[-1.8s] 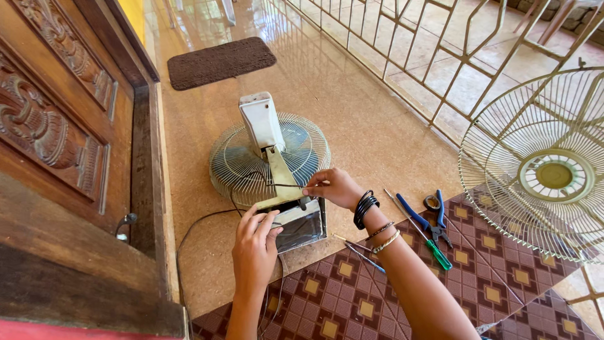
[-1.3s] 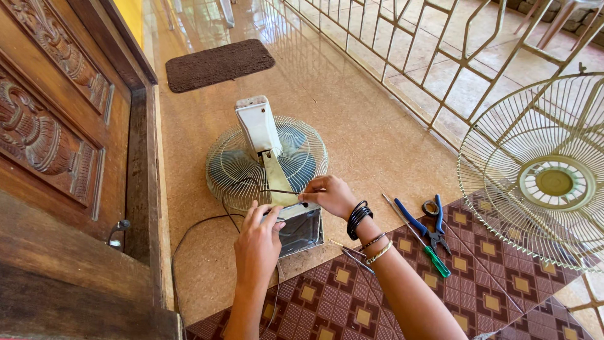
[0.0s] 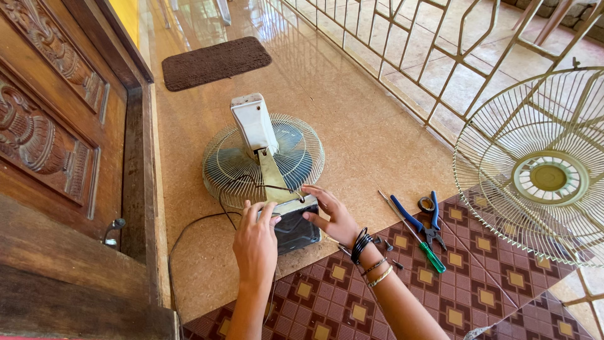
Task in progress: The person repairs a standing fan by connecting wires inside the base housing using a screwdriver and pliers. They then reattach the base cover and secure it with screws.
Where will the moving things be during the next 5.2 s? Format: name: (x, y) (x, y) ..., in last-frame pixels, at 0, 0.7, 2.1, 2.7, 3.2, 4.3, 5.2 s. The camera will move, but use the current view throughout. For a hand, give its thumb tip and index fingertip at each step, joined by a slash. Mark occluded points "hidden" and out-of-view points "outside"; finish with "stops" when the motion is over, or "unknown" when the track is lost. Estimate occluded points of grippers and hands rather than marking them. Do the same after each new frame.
cream electric fan with blue blades: (264, 157) (264, 157) (264, 158) (260, 160) (262, 163) (256, 158) (252, 160)
black base cover with cream rim: (293, 225) (292, 227) (288, 228) (285, 230) (285, 230) (280, 225) (278, 223)
left hand: (273, 220)/(272, 204) (274, 219)/(260, 199) (261, 223)/(245, 202) (252, 233)/(236, 212) (254, 232)/(239, 212) (252, 235)/(235, 218) (249, 235)/(234, 217)
right hand: (304, 214)/(302, 192) (308, 215)/(310, 186) (311, 212)/(317, 190) (306, 216)/(315, 193) (304, 219)/(312, 194) (302, 214)/(313, 190) (363, 238)/(362, 229)

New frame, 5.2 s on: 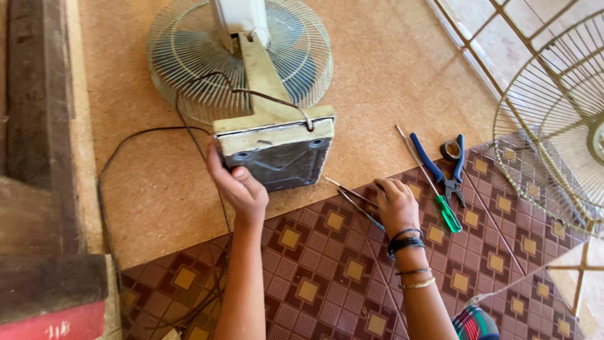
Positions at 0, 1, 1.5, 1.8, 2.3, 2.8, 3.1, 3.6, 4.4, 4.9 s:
black base cover with cream rim: (277, 159) (302, 152) (303, 148) (305, 144) (306, 147) (306, 148) (304, 149) (278, 162) (278, 162) (293, 156)
black rubber foot with screw: hidden hidden (260, 158) (262, 155) (259, 157) (268, 159) (255, 161) (234, 162) hidden hidden
black rubber foot with screw: (400, 198) (400, 198) (400, 198) (400, 198) (400, 198) (400, 198) (400, 198) (393, 193) (381, 183) (334, 155)
left hand: (237, 172)/(214, 142) (248, 171)/(226, 141) (249, 171)/(230, 138) (253, 166)/(231, 133) (251, 170)/(232, 133) (266, 167)/(244, 140) (267, 170)/(243, 141) (359, 217)/(367, 205) (323, 181)/(315, 171) (300, 168)/(290, 134)
right hand: (378, 189)/(378, 178) (260, 173)/(263, 160) (265, 167)/(262, 161) (250, 170)/(265, 161) (254, 160)/(270, 169) (256, 167)/(276, 166) (257, 167)/(274, 179) (380, 176)/(383, 196) (379, 186)/(383, 178) (331, 166)/(342, 149)

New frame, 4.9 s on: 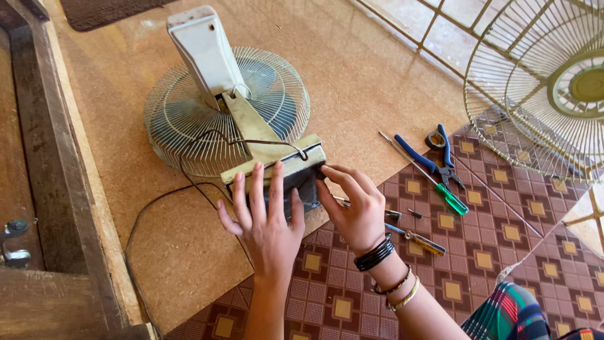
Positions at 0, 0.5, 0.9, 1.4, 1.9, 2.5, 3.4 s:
black base cover with cream rim: (286, 183) (286, 184) (288, 182) (290, 180) (291, 183) (296, 184) (312, 191)
left hand: (294, 192)/(277, 165) (291, 193)/(278, 167) (292, 193)/(278, 167) (294, 192)/(278, 166) (311, 195)/(287, 150) (298, 184)/(292, 148) (304, 180)/(303, 164)

